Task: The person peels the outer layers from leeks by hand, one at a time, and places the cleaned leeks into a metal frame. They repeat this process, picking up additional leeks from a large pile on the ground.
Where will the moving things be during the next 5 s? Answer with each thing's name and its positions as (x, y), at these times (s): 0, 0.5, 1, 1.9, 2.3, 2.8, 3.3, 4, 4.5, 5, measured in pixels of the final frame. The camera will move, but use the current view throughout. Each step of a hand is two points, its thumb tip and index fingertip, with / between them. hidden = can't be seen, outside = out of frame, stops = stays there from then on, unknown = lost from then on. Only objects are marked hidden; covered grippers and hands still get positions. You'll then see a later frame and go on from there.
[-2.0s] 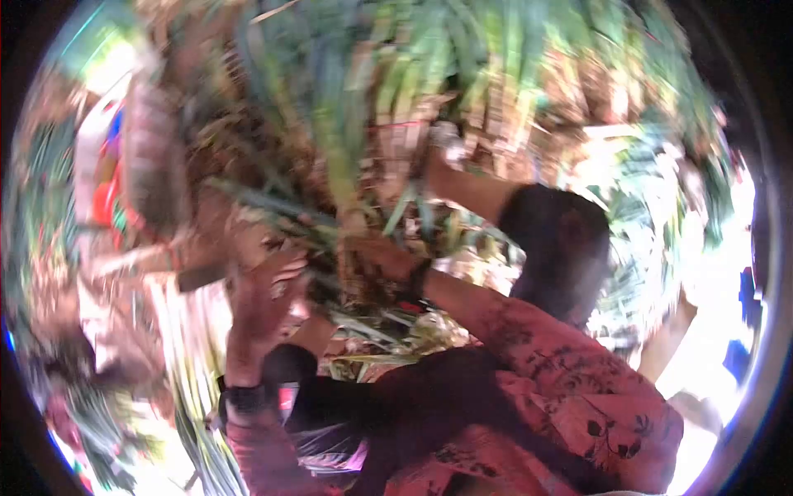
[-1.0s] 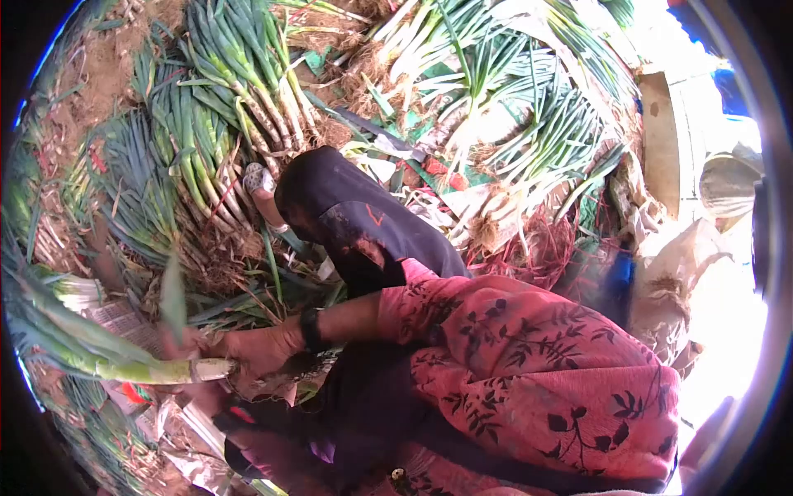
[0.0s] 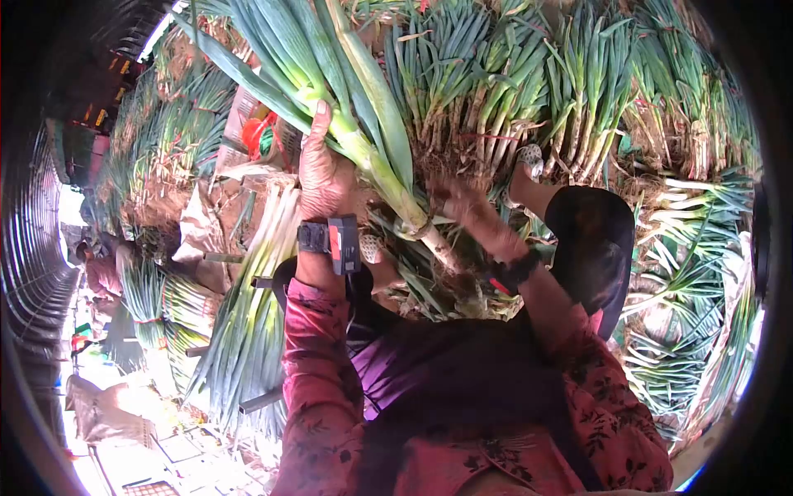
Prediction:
large thick leek: (341, 130) (300, 152) (266, 176) (296, 177) (270, 187) (260, 177) (267, 180) (313, 154) (292, 166) (271, 183)
left hand: (321, 104)/(326, 91) (257, 147)/(295, 121) (221, 177)/(250, 152) (243, 154)/(284, 127) (212, 176)/(247, 145) (218, 175)/(238, 144) (236, 170)/(258, 151) (279, 142)/(298, 126) (247, 161)/(275, 142) (210, 183)/(232, 161)
right hand: (441, 209)/(428, 186) (430, 171)/(435, 162) (444, 197)/(443, 185) (360, 252)/(367, 252) (425, 265)/(432, 256) (457, 200)/(452, 189) (437, 232)/(444, 225) (332, 162)/(334, 154) (464, 218)/(468, 208) (420, 227)/(414, 209)

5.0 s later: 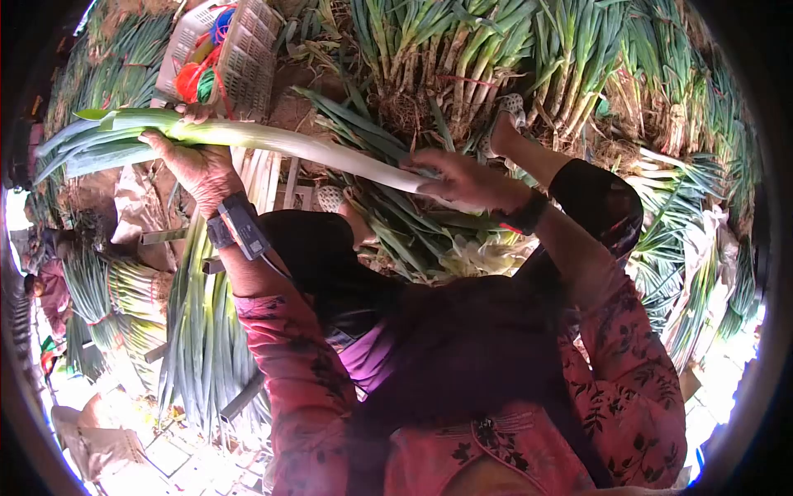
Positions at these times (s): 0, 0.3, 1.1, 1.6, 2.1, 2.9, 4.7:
large thick leek: (223, 131) (207, 137) (238, 151) (275, 124) (249, 94) hidden hidden
left hand: (136, 144)/(165, 108) (138, 144)/(167, 119) (145, 143)/(167, 124) (247, 80)/(246, 88) (270, 76)/(262, 68) (543, 137)/(534, 129) (522, 262)/(514, 250)
right hand: (425, 184)/(413, 160) (354, 182)/(348, 156) (431, 227)/(421, 215) (423, 258)/(428, 226) (511, 201)/(525, 172) (674, 162)/(670, 171) (725, 340)/(721, 339)

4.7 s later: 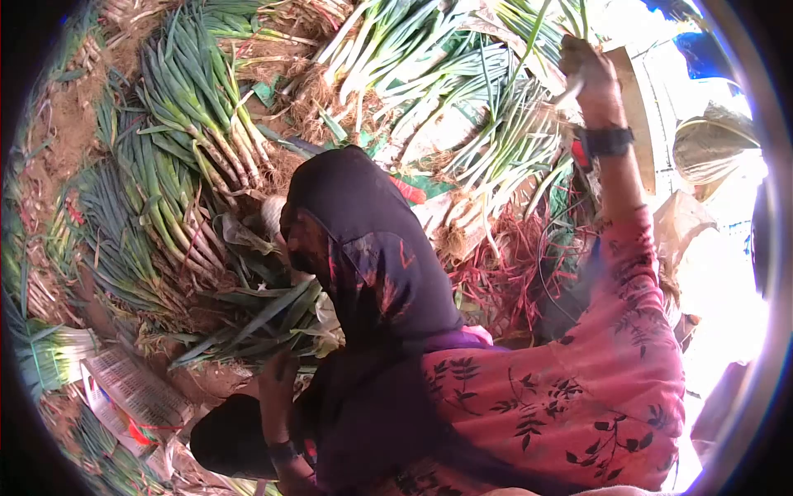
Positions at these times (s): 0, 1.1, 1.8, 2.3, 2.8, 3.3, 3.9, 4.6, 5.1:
small bunch of thin leeks: hidden hidden hidden hidden hidden (367, 88) (365, 93) (377, 85) (397, 86)
left hand: (293, 363)/(290, 353) (269, 345)/(267, 340) (271, 327)/(271, 324) (272, 320)/(271, 318) (267, 300)/(265, 296) (269, 295)/(270, 295) (272, 302)/(273, 302) (267, 295)/(270, 297) (265, 302)/(267, 301)
right hand: (570, 46)/(565, 52) (377, 73)/(384, 82) (391, 48)/(383, 49) (371, 82)/(367, 69) (395, 87)/(394, 85) (387, 109)/(380, 103) (357, 94)/(364, 99) (371, 81)/(368, 91) (390, 89)/(395, 93)

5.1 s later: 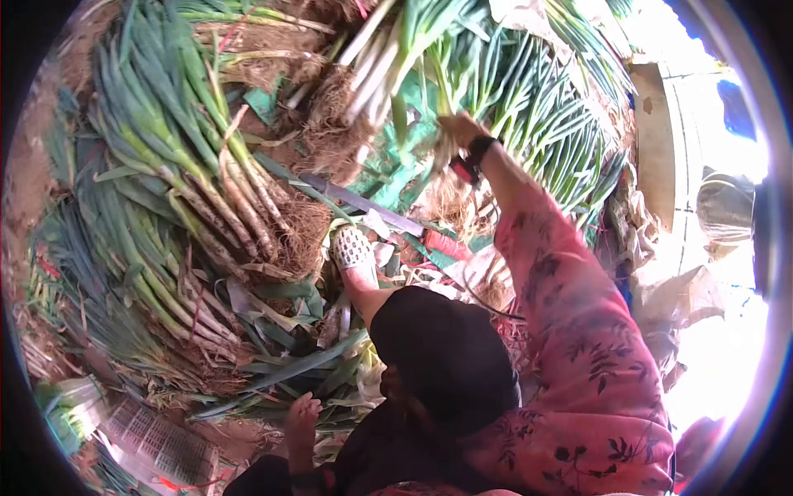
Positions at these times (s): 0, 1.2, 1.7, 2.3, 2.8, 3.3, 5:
small bunch of thin leeks: (445, 105) (691, 325) (505, 169) (505, 169) (505, 169) hidden hidden
left hand: (311, 404)/(308, 394) (389, 470)/(376, 452) (365, 437)/(363, 428) (348, 420)/(349, 406) (345, 452)/(336, 437) outside (245, 482)/(228, 477)
right hand: (438, 112)/(443, 116) (714, 347)/(708, 316) (497, 204)/(487, 210) (470, 258)/(476, 261) (446, 353)/(447, 348) (207, 463)/(193, 428) outside

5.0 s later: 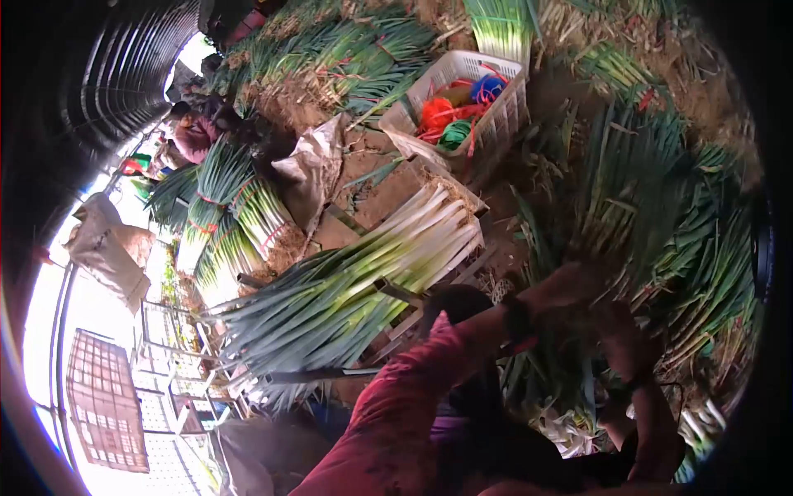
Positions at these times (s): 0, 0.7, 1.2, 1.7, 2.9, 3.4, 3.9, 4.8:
long leafy leek: (613, 223) (684, 314) (661, 321) (614, 212) hidden hidden (712, 399) (608, 230)
left hand: (591, 299)/(600, 282) (688, 306)/(698, 291) (680, 271)/(676, 255) (597, 269)/(603, 223) (700, 406)/(717, 365) (656, 383)/(663, 367) (702, 427)/(676, 457) (613, 279)/(632, 281)
right hand: (603, 331)/(599, 312) (600, 456)/(603, 436) (658, 342)/(651, 330) (579, 382)/(580, 362) (646, 459)/(656, 461) (651, 485)/(660, 490) (593, 484)/(596, 467) (569, 399)/(596, 368)

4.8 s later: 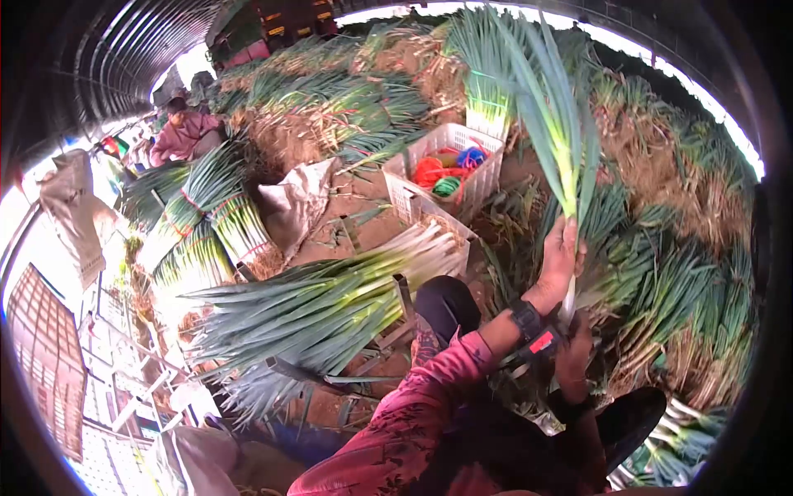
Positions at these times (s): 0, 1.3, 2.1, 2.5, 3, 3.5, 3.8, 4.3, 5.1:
long leafy leek: (569, 198) (496, 207) (505, 233) (377, 203) (352, 264) hidden hidden hidden hidden
leek with muddy stalk: hidden hidden hidden hidden hidden hidden hidden (564, 259) (556, 277)
left hand: (576, 218)/(585, 227) (483, 187)/(497, 192) (490, 189)/(505, 194) (305, 184)/(304, 179) (313, 270)/(318, 274) (389, 256)/(394, 263) (540, 223)/(540, 226) (544, 223)/(535, 239) (542, 235)/(539, 245)
right hand: (563, 334)/(575, 307) (552, 387)/(557, 387) (539, 335)/(541, 329) (484, 218)/(477, 208) (426, 230)/(422, 226) (492, 331)/(493, 330) (535, 329)/(534, 333) (550, 281)/(550, 282) (535, 304)/(530, 307)

